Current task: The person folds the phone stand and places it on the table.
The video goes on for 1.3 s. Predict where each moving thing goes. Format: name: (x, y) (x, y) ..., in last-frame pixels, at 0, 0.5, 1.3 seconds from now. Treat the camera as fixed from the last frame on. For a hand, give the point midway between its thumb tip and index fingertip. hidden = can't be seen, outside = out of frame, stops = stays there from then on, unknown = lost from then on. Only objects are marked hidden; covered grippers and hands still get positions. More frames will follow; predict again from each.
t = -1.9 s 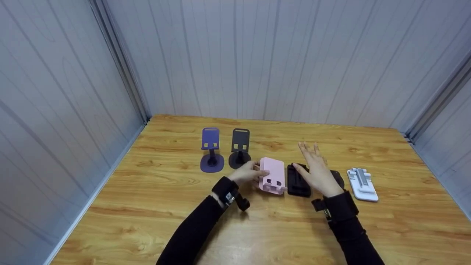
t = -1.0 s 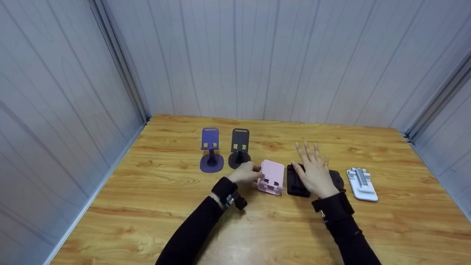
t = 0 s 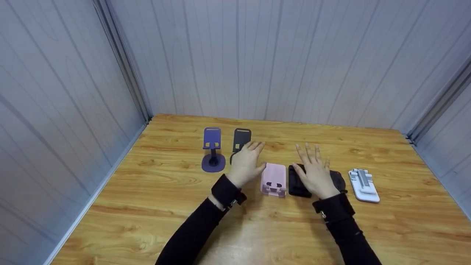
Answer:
left hand: (263, 152) (251, 143) (236, 135)

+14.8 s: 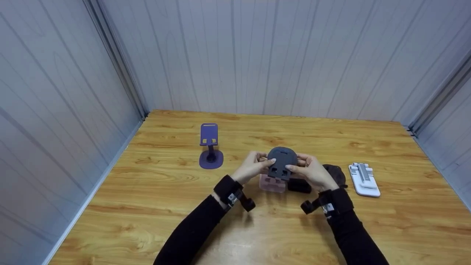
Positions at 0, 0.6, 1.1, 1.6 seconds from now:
dark gray round-base phone stand: (282, 162) (282, 161) (267, 145) (254, 149)
left hand: (274, 160) (275, 160) (260, 144) (247, 148)
right hand: (284, 159) (284, 158) (289, 151) (297, 148)

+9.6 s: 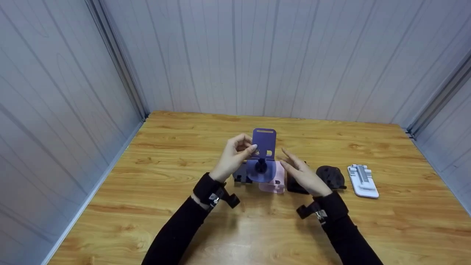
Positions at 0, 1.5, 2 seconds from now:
purple phone stand: (262, 155) (272, 160) (271, 160)
left hand: (253, 145) (260, 153) (259, 153)
right hand: (280, 153) (274, 166) (274, 165)

